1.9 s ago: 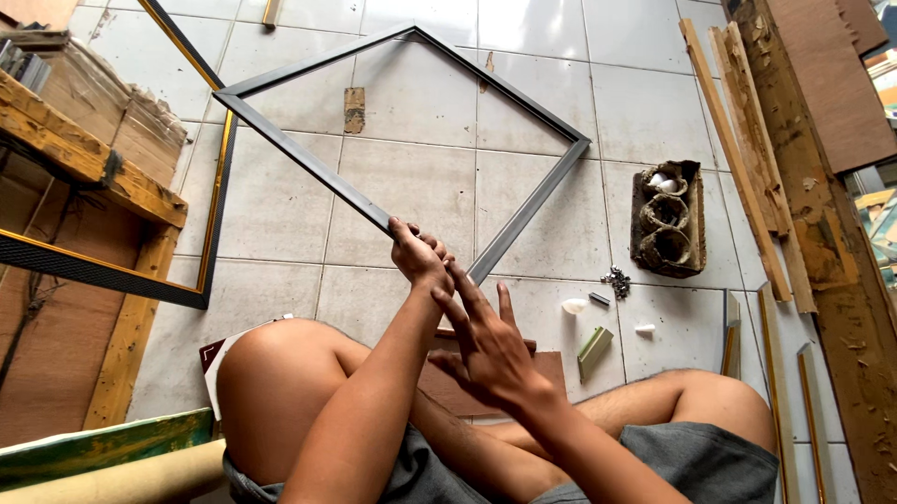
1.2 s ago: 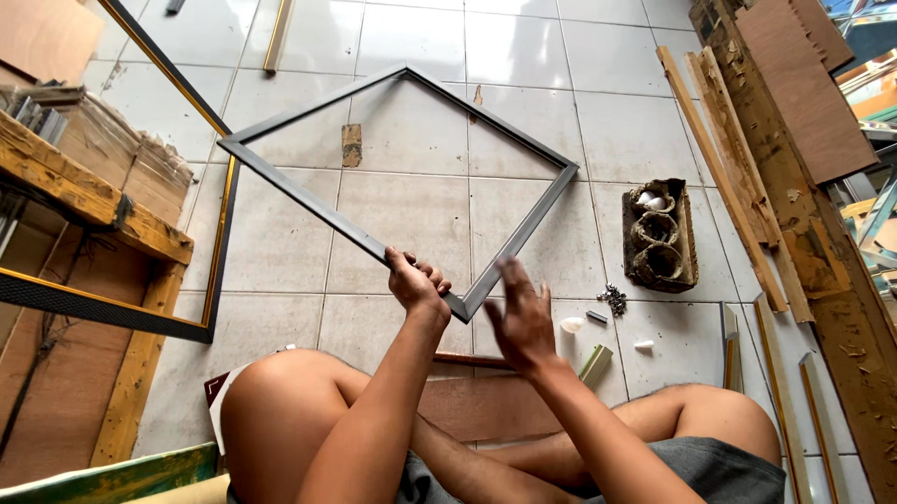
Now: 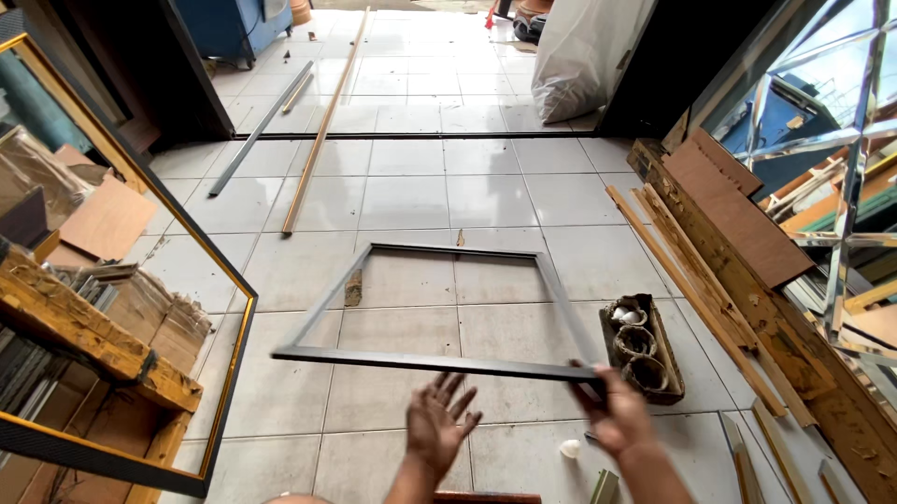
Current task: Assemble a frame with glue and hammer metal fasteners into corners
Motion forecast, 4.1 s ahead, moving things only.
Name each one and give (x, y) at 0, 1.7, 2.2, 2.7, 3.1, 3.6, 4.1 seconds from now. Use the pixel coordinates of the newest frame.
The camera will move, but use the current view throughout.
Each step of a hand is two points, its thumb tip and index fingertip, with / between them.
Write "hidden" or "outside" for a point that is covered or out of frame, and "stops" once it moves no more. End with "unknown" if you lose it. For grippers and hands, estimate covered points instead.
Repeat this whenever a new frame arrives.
dark gray picture frame: (446, 308) (413, 308) (414, 307) (419, 312) (404, 297) (416, 294) (424, 291)
small brown plywood board: outside outside outside (481, 493) (481, 474) (451, 421) (456, 429)
left hand: (423, 385)/(450, 368) (425, 373)/(420, 384) (421, 366)/(417, 377) (422, 372)/(421, 383) (409, 352)/(400, 350) (410, 371)/(409, 368) (455, 424)/(443, 388)
right hand: (598, 366)/(593, 365) (617, 347)/(653, 355) (528, 462)/(525, 438) outside (475, 451)/(471, 448) (461, 440)/(462, 416) (467, 469)/(468, 444)

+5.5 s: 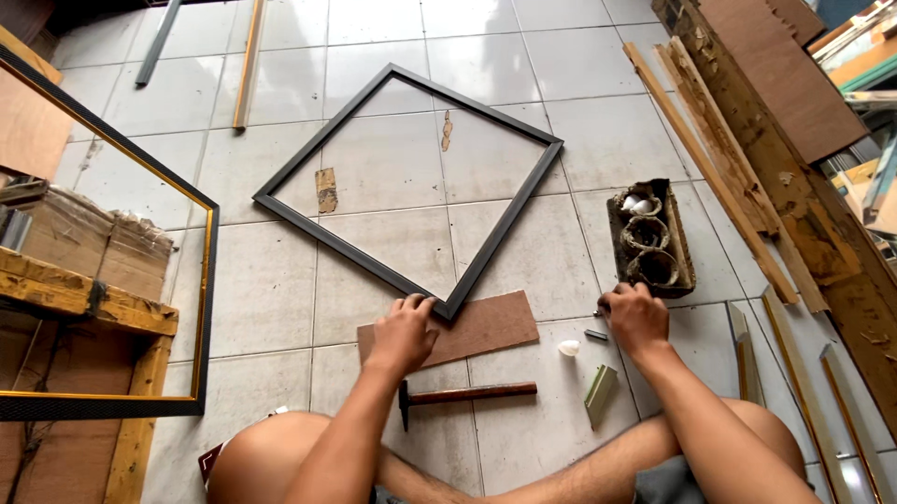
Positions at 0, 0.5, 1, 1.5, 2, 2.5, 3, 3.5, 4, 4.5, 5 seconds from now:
hammer with wooden handle: (462, 395) (462, 395) (462, 395) (462, 395) (462, 395) (462, 395) (478, 393) (479, 326) (468, 339) (467, 327) (467, 332)
left hand: (433, 336)/(433, 303) (438, 347)/(442, 308) (432, 350)/(448, 322) (442, 357)/(446, 319) (443, 358)/(447, 319) (443, 358)/(447, 319) (437, 352)/(446, 317) (444, 355)/(445, 317) stops
right hand: (600, 310)/(602, 308) (531, 270)/(534, 262) (448, 306)/(434, 288) (448, 305)/(440, 277) (449, 308)/(445, 272) (453, 307)/(452, 272) (486, 395)/(498, 395) (489, 351)/(486, 310) (479, 358)/(464, 331) (478, 355)/(466, 317) (477, 356)/(464, 318)

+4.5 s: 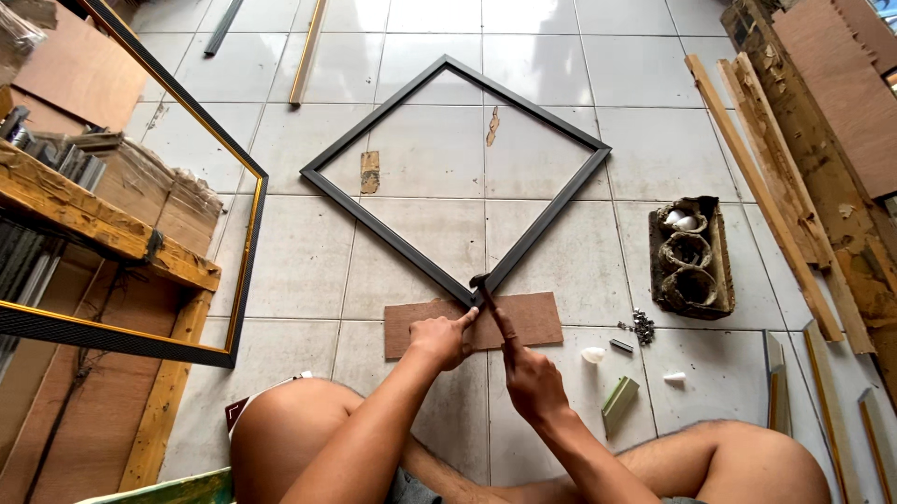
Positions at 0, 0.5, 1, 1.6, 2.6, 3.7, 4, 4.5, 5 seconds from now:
hammer with wooden handle: (500, 321) (499, 325) (506, 327) (514, 384) (514, 384) (514, 384) (514, 384) (528, 362) (505, 334)
right hand: (507, 350)/(500, 311) (506, 351)/(497, 312) (514, 353)/(507, 313) (607, 312)/(605, 326) (643, 301)/(644, 299) (482, 304)/(478, 297) (481, 303)/(479, 293) (517, 370)/(527, 365) (511, 349)/(496, 312)

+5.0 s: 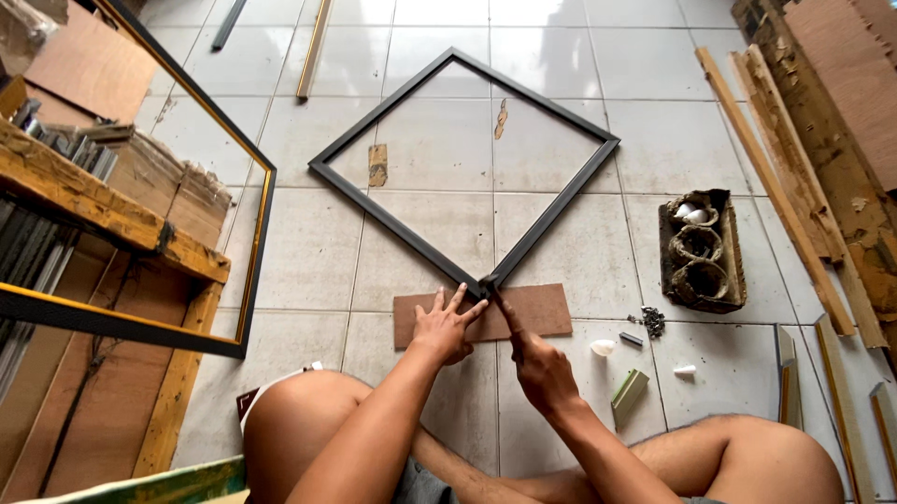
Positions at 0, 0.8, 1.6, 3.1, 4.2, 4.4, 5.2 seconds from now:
dark gray picture frame: (465, 165) (465, 165) (465, 165) (478, 152) (451, 170) (451, 162) (457, 163)
hammer with wooden handle: (513, 326) (515, 311) (503, 317) (540, 353) (534, 381) stops
left hand: (471, 351)/(484, 303) (470, 360)/(483, 295) (469, 360)/(482, 296) (435, 233)/(455, 221) (464, 317)/(479, 279) (471, 314)/(479, 271) (481, 342)/(490, 298)
right hand: (518, 341)/(504, 304) (517, 329)/(508, 296) (508, 328)/(499, 295) (524, 334)/(517, 333) (496, 308)/(498, 290) (497, 360)/(488, 329) (635, 303)/(628, 298)

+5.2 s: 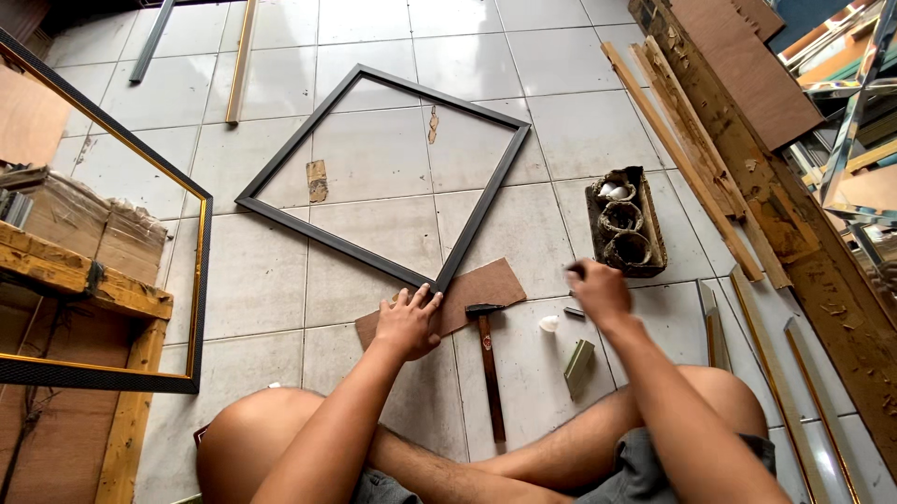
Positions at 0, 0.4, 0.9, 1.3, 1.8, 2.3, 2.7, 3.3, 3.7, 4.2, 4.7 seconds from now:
hammer with wooden handle: (489, 367) (489, 367) (489, 367) (489, 367) (489, 367) (489, 367) (493, 368) (470, 310) (466, 315) (472, 304) (469, 315)
right hand: (567, 280)/(561, 276) (576, 297)/(574, 292) (579, 280)/(586, 279) (450, 277)/(449, 274) (442, 287)/(443, 280) (444, 287)/(443, 278) (478, 362)/(501, 353) (479, 328)/(470, 294) (475, 330)/(460, 305) stops

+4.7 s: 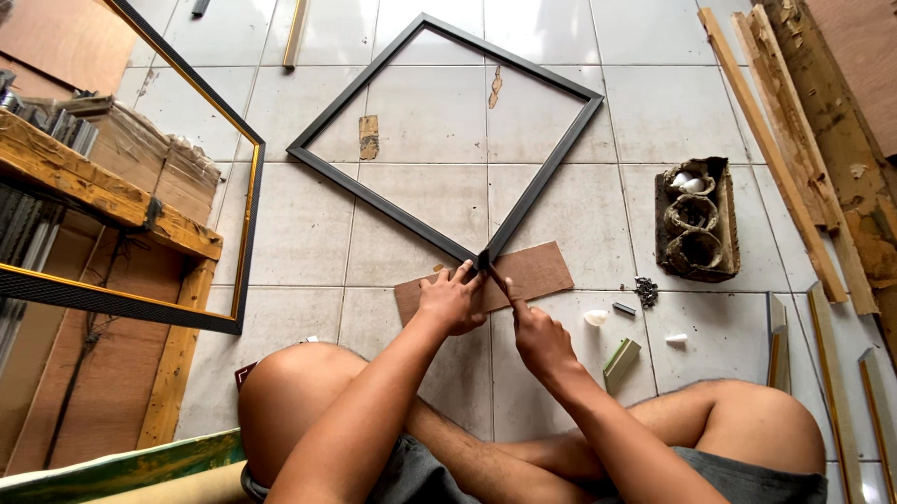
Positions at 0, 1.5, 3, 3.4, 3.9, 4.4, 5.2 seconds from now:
hammer with wooden handle: (510, 294) (536, 309) (543, 301) (513, 292) (512, 290) (506, 290) (544, 310)
left hand: (483, 317)/(482, 275) (475, 305)/(470, 255) (475, 305)/(471, 257) (467, 303)/(469, 259) (467, 302)/(470, 260) (466, 301)/(468, 259) (494, 237)/(494, 227)
right hand: (520, 311)/(508, 283) (520, 234)/(524, 226) (539, 309)/(546, 291) (523, 314)/(519, 300) (518, 315)/(511, 287) (518, 315)/(505, 282) (556, 280)/(556, 268)

